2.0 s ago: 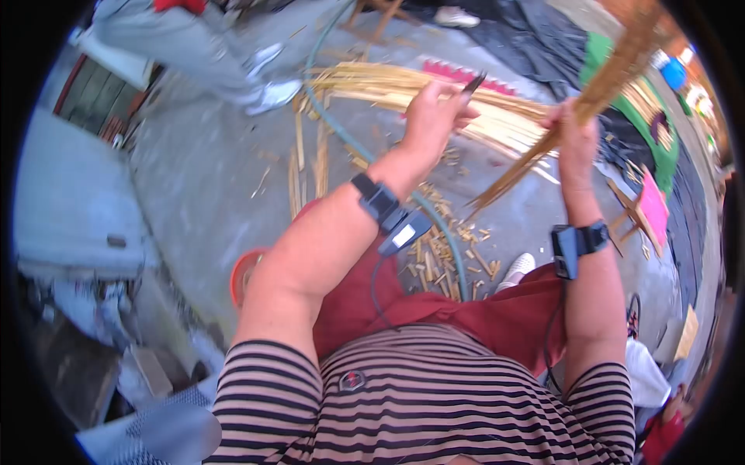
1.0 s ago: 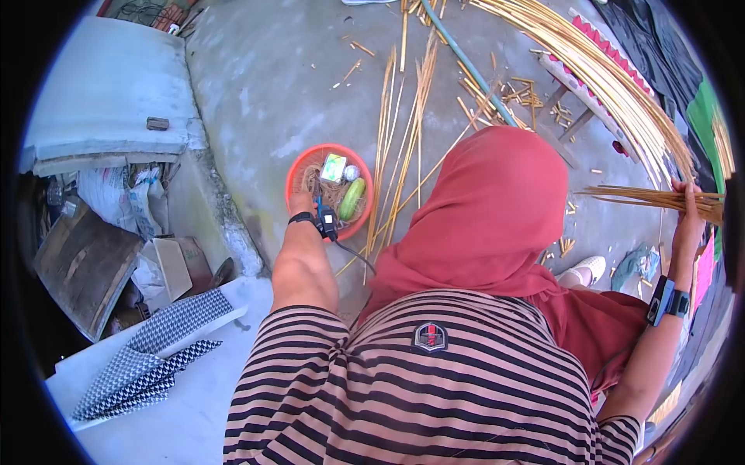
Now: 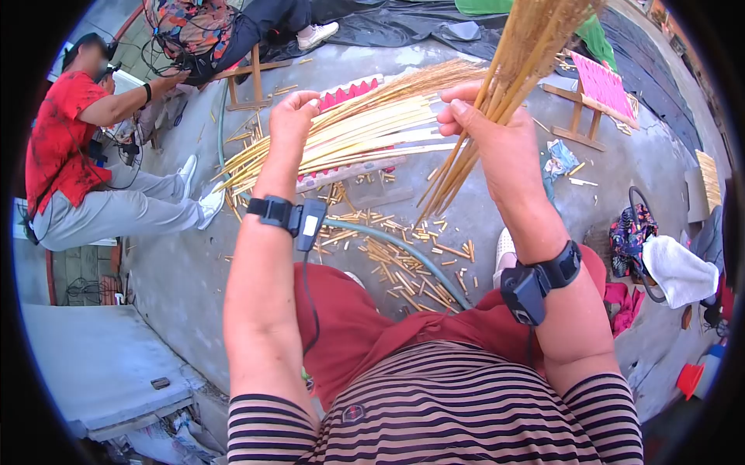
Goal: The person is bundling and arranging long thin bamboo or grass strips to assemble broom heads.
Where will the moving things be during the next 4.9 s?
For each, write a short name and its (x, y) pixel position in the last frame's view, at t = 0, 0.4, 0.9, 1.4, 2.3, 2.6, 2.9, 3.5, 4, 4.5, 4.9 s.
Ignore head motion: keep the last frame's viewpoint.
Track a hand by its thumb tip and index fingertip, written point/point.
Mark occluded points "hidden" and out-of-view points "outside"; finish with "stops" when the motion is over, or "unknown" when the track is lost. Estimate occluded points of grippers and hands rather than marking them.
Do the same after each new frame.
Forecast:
bundle of tasseled broom stalks: (506, 87) (503, 120) (478, 126) (475, 118) (478, 111) (469, 113) (473, 98) (463, 117) (425, 120) (456, 134) (485, 138)
single tasseled broom stalk: hidden hidden hidden hidden hidden hidden (302, 84) (319, 116) (405, 162) hidden hidden
left hand: (316, 103)/(320, 97) (307, 129)/(306, 122) (304, 123)/(307, 121) (312, 125)/(315, 121) (318, 118)/(318, 117) (317, 119)/(316, 115) (299, 87)/(300, 84) (319, 110)/(333, 99) (404, 156)/(412, 146) (457, 193)/(453, 170) (494, 187)/(489, 177)
right hand: (457, 104)/(447, 99) (448, 153)/(447, 151) (427, 152)/(429, 150) (419, 156)/(418, 156) (421, 153)/(421, 151) (415, 156)/(416, 153) (418, 151)/(416, 150) (423, 126)/(412, 117) (396, 134)/(394, 126) (432, 124)/(431, 118) (454, 124)/(450, 119)

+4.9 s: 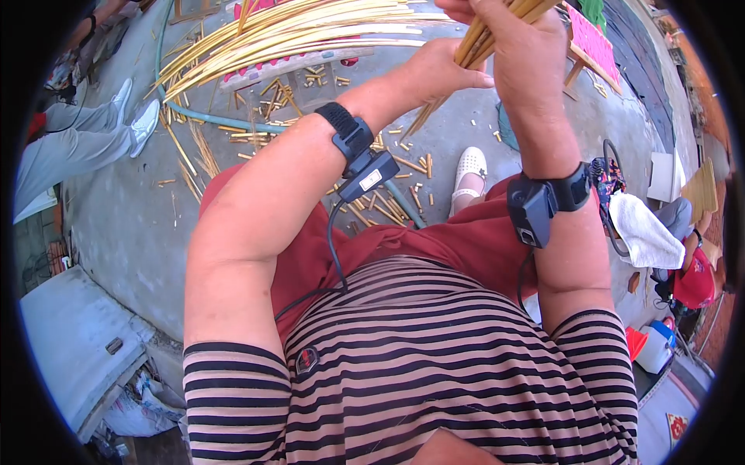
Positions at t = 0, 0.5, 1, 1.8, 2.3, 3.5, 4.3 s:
bundle of tasseled broom stalks: (495, 26) (472, 24) (248, 10) (109, 111) hidden hidden hidden
left hand: (488, 85)/(482, 75) (487, 76)/(485, 63) outside unknown
right hand: outside (439, 29)/(436, 17) (394, 60)/(373, 78) (291, 222)/(293, 214) (319, 216)/(312, 216) (368, 332)/(360, 324) (296, 71)/(305, 54)

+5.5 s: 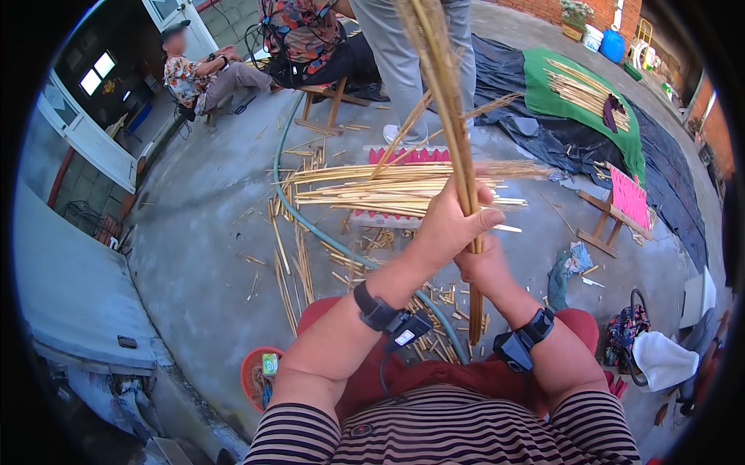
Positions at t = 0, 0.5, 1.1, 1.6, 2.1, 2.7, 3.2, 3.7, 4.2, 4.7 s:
bundle of tasseled broom stalks: (456, 139) (596, 180) (621, 177) (581, 200) (571, 226) (623, 232) (617, 238) (616, 236) (618, 237) (587, 226)
single tasseled broom stalk: (402, 134) (402, 134) (402, 134) (402, 134) (402, 134) (440, 117) hidden hidden hidden hidden
single tasseled broom stalk: (440, 131) (440, 131) (440, 131) (440, 131) (440, 131) (460, 122) hidden hidden hidden hidden
left hand: (500, 211)/(479, 167) (509, 275)/(507, 248) (466, 275)/(479, 239) (309, 153)/(312, 147) (308, 157)/(308, 151) (401, 165)/(389, 153) (456, 180)/(443, 165) (447, 172)/(444, 163) (425, 176)/(422, 173) (450, 154)/(461, 148)
right hand: (448, 249)/(453, 252) (523, 205)/(520, 201) (571, 183)/(563, 207) (538, 200)/(539, 223) (532, 219)/(535, 240) (607, 221)/(597, 243) (608, 227)/(595, 252) (597, 230)/(588, 250) (594, 232)/(589, 250) (559, 221)/(551, 237)

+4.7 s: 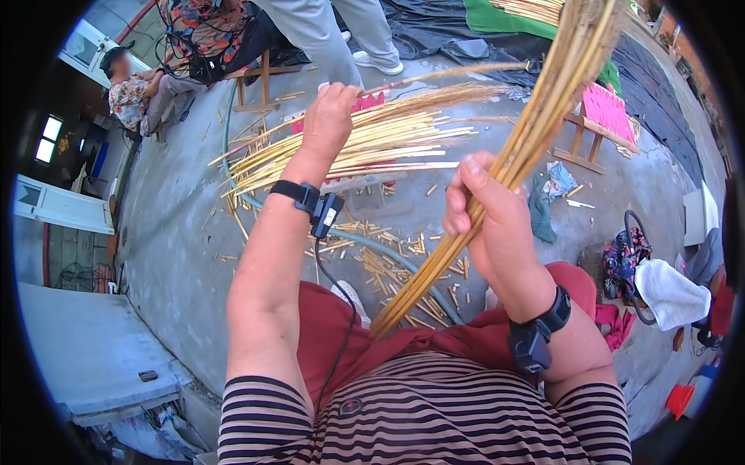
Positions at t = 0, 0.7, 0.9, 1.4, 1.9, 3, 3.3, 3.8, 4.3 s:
bundle of tasseled broom stalks: (520, 157) (472, 119) (465, 116) (500, 94) (330, 135) (314, 130) (288, 138) (336, 130) (314, 181)
single tasseled broom stalk: (372, 91) (404, 123) (417, 124) (474, 73) hidden hidden hidden hidden hidden
left hand: (348, 103)/(359, 92) (377, 175)/(383, 170) (390, 178)/(394, 173) (399, 162)/(400, 154) (290, 139)/(340, 99) (257, 119)/(246, 115) (247, 115)/(254, 122) (326, 133)/(327, 137) (250, 118)/(253, 133)
right hand: (471, 159)/(464, 182) (431, 132)/(415, 127) (424, 134)/(407, 129) (449, 116)/(447, 127) (366, 272)/(353, 268) (360, 243)/(363, 242) (366, 249)/(368, 245) (368, 227)/(371, 228) (358, 249)/(362, 250)

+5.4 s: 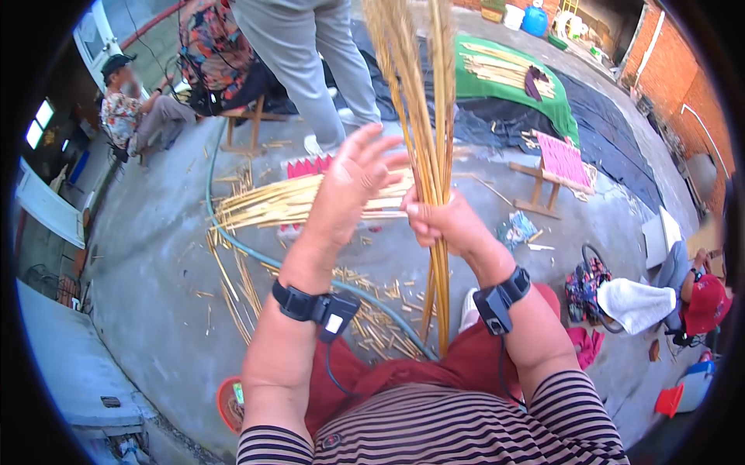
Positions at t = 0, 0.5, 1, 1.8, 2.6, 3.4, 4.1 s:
bundle of tasseled broom stalks: (432, 169) (393, 166) (392, 160) (541, 207) (523, 198) (379, 163) (371, 193)
reddish tasseled broom stalk: hidden hidden hidden hidden (360, 114) (263, 163) (301, 174)
left hand: (387, 164)/(382, 128) (405, 185)/(426, 146) (430, 166)/(410, 163) (324, 164)/(323, 157) (313, 130)/(314, 126) (285, 191)/(290, 187) (312, 192)/(316, 186)
right hand: (406, 208)/(406, 208) (395, 250)/(386, 256) (382, 228)/(381, 212) (525, 203)/(522, 192) (482, 210)/(485, 202) (367, 236)/(362, 229) (358, 250)/(350, 249)

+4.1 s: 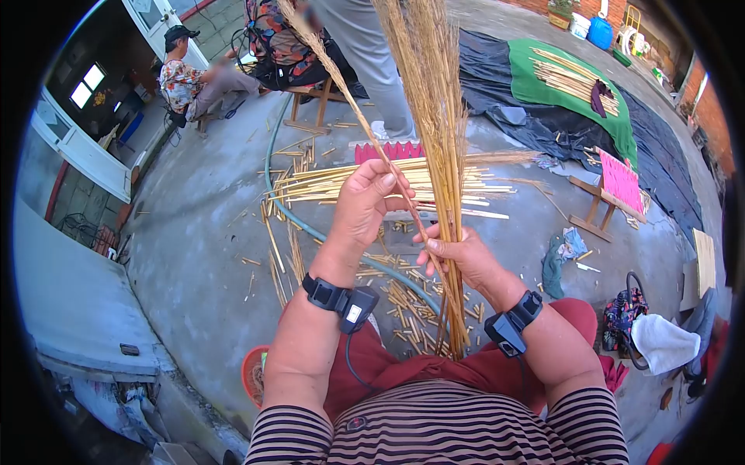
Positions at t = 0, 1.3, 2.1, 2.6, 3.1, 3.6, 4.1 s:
bundle of tasseled broom stalks: (447, 186) (443, 165) (446, 204) (451, 204) (518, 194) (603, 204) (602, 197)
reddish tasseled broom stalk: (382, 157) (384, 127) (421, 191) (421, 180) (507, 174) (607, 170) (606, 161)
left hand: (391, 177)/(395, 171) (405, 175)/(406, 174) (427, 189)/(420, 184) (422, 179)/(430, 182) (418, 177)/(420, 177) (389, 158)/(389, 154) (407, 162)/(405, 160)
right hand: (427, 241)/(417, 238) (428, 250)/(416, 247) (428, 248)/(418, 246) (432, 241)/(425, 243) (491, 202)/(487, 203) (574, 201)/(572, 198) (573, 203)/(571, 197)

